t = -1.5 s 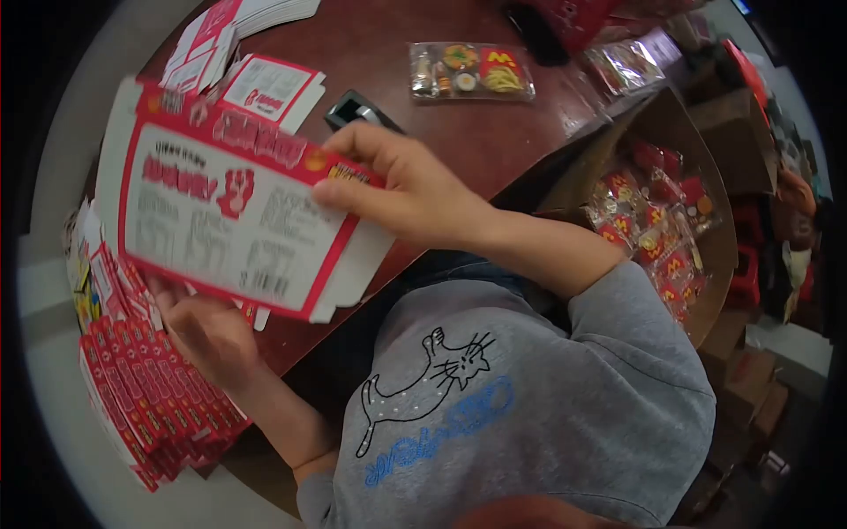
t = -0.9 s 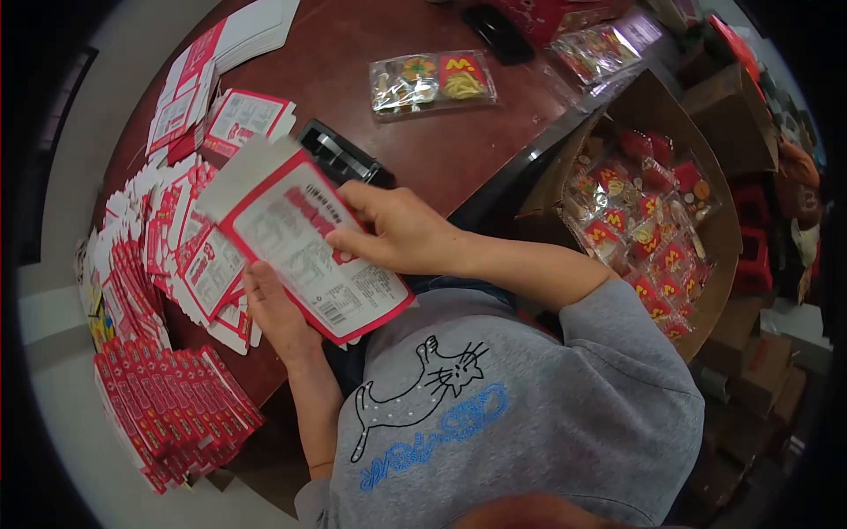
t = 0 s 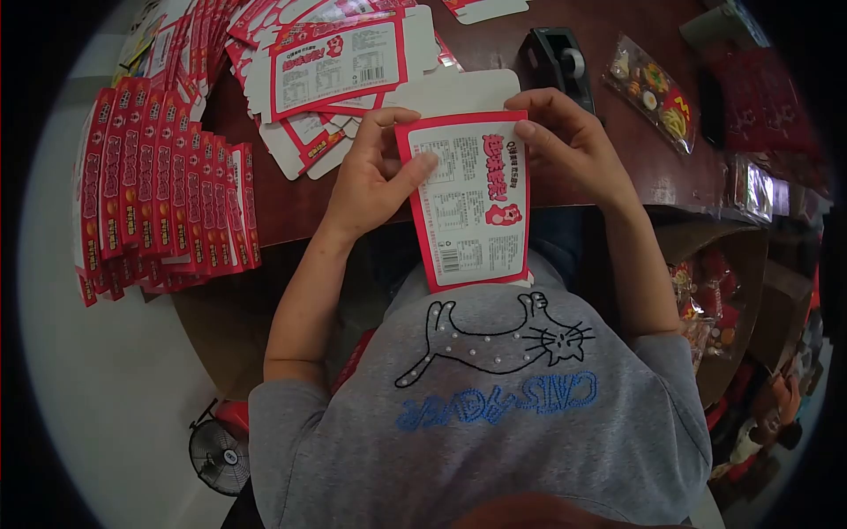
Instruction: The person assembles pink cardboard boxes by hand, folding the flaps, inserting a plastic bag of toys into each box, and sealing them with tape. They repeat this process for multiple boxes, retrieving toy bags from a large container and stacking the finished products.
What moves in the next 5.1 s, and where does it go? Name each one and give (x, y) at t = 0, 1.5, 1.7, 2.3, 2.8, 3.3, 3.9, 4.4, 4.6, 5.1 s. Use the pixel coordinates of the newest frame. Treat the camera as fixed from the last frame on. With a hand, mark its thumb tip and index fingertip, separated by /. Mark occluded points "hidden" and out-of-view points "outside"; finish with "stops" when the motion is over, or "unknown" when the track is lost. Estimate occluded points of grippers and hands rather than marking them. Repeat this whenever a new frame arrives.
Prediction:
pink cardboard box: (467, 196) (495, 182) (508, 132) (461, 165) (506, 213) (519, 219) (499, 179) (462, 176) (461, 196) (454, 192)
clear bag of toy food: (651, 93) (670, 75) (668, 148) (542, 115) hidden hidden hidden hidden hidden hidden
left hand: (431, 160)/(414, 107) (419, 191)/(513, 146) (440, 194)/(488, 83) (439, 240)/(408, 124) (480, 201)/(431, 116) (485, 145)/(479, 136) (455, 86)/(445, 57) (488, 178)/(488, 103) (474, 236)/(534, 190) (459, 232)/(521, 194)
right hand: (520, 133)/(506, 105) (692, 99)/(700, 71) (722, 129)/(724, 99) (608, 145)/(624, 99) (568, 176)/(565, 126) (561, 156)/(556, 139) (639, 116)/(625, 106) (593, 139)/(595, 137) (606, 152)/(606, 145) (536, 184)/(532, 159)

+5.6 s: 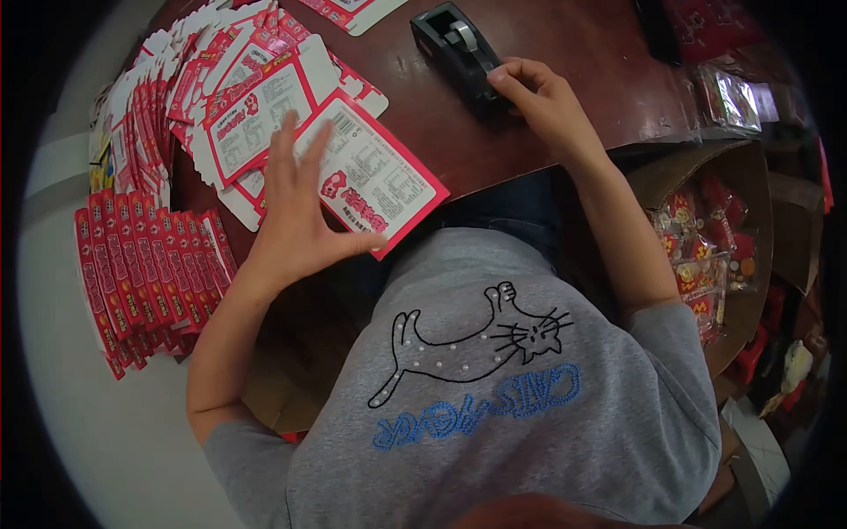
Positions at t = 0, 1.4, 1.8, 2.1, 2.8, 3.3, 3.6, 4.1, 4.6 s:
pink cardboard box: (364, 175) (117, 219) (70, 325) (87, 328) stops
pink cardboard box: (258, 116) hidden (256, 130) (237, 148) (365, 157) (379, 167) (379, 177) (429, 182) (397, 203)
left hand: (375, 234)/(330, 121) (200, 163)/(140, 108) (67, 284)/(57, 288) (63, 283)/(53, 299) (297, 177)/(327, 123) (313, 190)/(359, 127) (312, 185)/(356, 129) (410, 228)/(412, 196) (326, 171)/(319, 144)
right hand: (492, 78)/(490, 80) (340, 121)/(348, 76) (299, 150)/(269, 114) (305, 117)/(268, 106) (419, 113)/(413, 81) (441, 132)/(439, 112) (436, 140)/(435, 116) (439, 106)/(435, 74) (419, 134)/(398, 110)

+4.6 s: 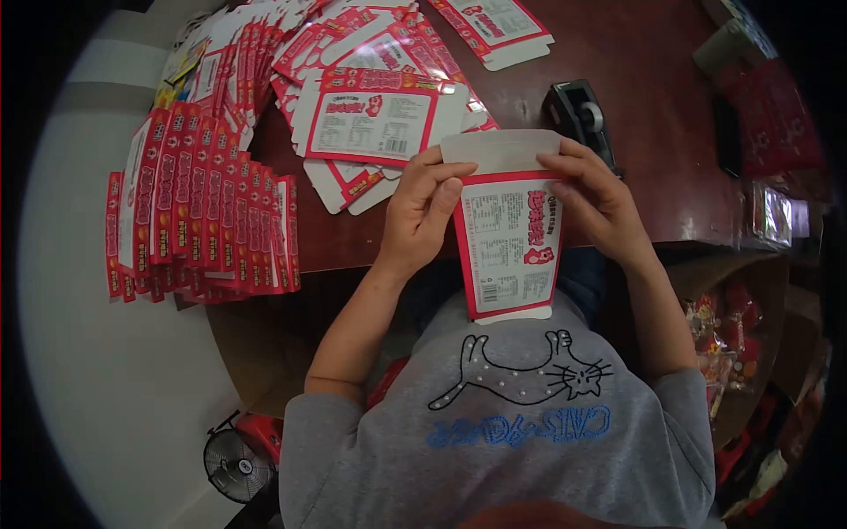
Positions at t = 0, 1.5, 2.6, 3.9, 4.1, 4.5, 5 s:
pink cardboard box: (511, 238) (405, 145) (431, 153) (468, 164) (464, 163) (493, 185) (496, 176)
bunch of clear toy bags: hidden (643, 412) (661, 414) (692, 414) (758, 389) (725, 93) (619, 94)
left hand: (463, 188)/(463, 161) (365, 131)/(370, 128) (376, 144)/(373, 139) (364, 147)/(366, 137) (350, 131)/(351, 121) (464, 210)/(495, 141) (465, 218)/(517, 146)
right hand: (556, 188)/(544, 161) (690, 427)/(704, 426) (650, 443)/(696, 395) (714, 424)/(718, 422) (783, 413)/(788, 395) (761, 70)/(744, 43) (653, 44)/outside

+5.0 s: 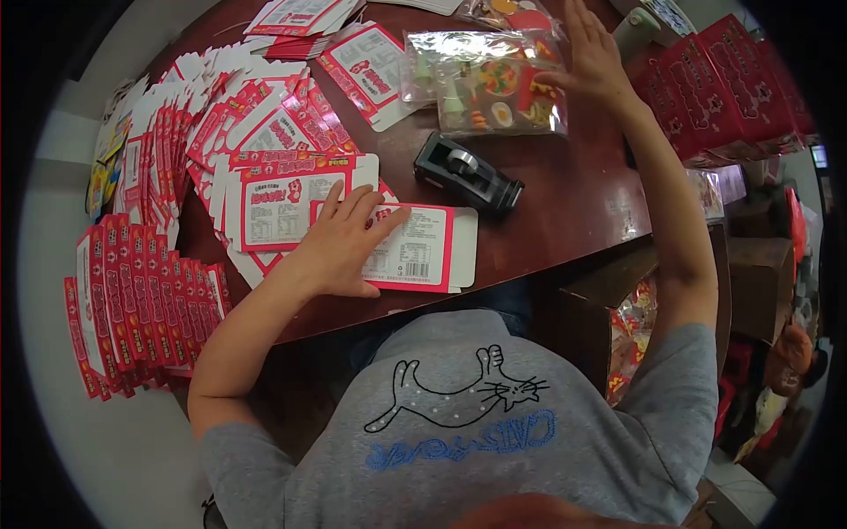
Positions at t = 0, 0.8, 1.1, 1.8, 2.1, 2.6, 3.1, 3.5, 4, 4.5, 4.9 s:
pink cardboard box: (390, 243) (373, 274) (373, 282) (401, 288) (417, 327) (421, 318) (433, 299) (380, 282) (387, 283) (384, 297) (380, 290)
clear bag of toy food: hidden (495, 185) (485, 224) hidden hidden hidden hidden hidden hidden hidden hidden
black tape dispenser: (468, 175) (468, 175) (468, 175) (468, 175) (468, 175) (468, 175) (468, 175) (460, 176) (449, 187) stops
left hand: (370, 286)/(404, 211) (375, 335)/(335, 239) (376, 342)/(334, 255) (432, 312)/(338, 253) (395, 291)/(366, 241) (388, 261)/(380, 248) (389, 245)/(384, 227) (408, 273)/(389, 205) (408, 301)/(417, 249) (401, 325)/(430, 281) (398, 329)/(423, 285)
right hand: (537, 66)/(561, 1) (503, 224)/(468, 211) (500, 276)/(473, 268) (452, 296)/(484, 211) (469, 267)/(463, 230) (450, 247)/(449, 239) (505, 253)/(493, 214) (481, 214)/(498, 181) (503, 216)/(503, 212) (449, 278)/(439, 257) (456, 260)/(470, 241)

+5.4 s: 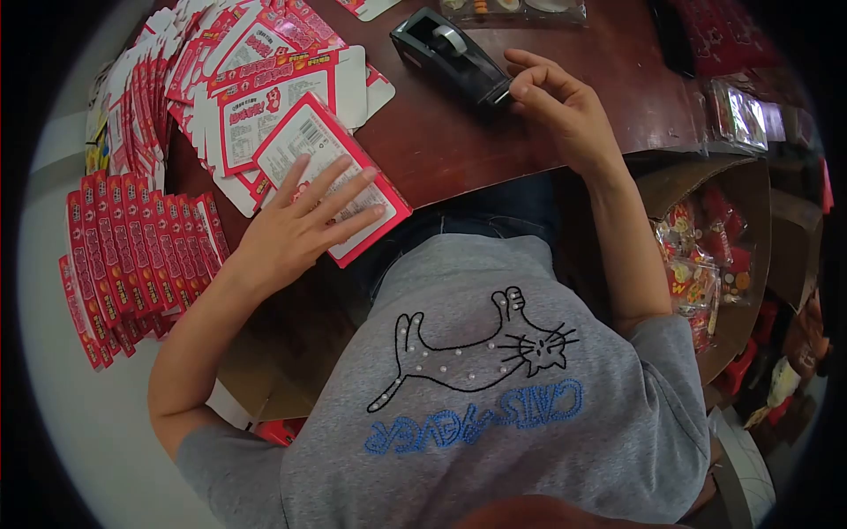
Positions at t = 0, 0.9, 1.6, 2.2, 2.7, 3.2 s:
pink cardboard box: (331, 179) (368, 183) (160, 248) (70, 301) stops
pink cardboard box: (265, 110) (265, 110) (259, 119) (294, 87) (287, 153) (402, 171)
left hand: (321, 242)/(373, 196) (409, 237)/(435, 183) unknown
right hand: (516, 86)/(511, 91) (453, 188)/(450, 163) (299, 110)/(291, 51) (290, 61)/(299, 46) (311, 88)/(317, 81) (403, 110)/(415, 49)

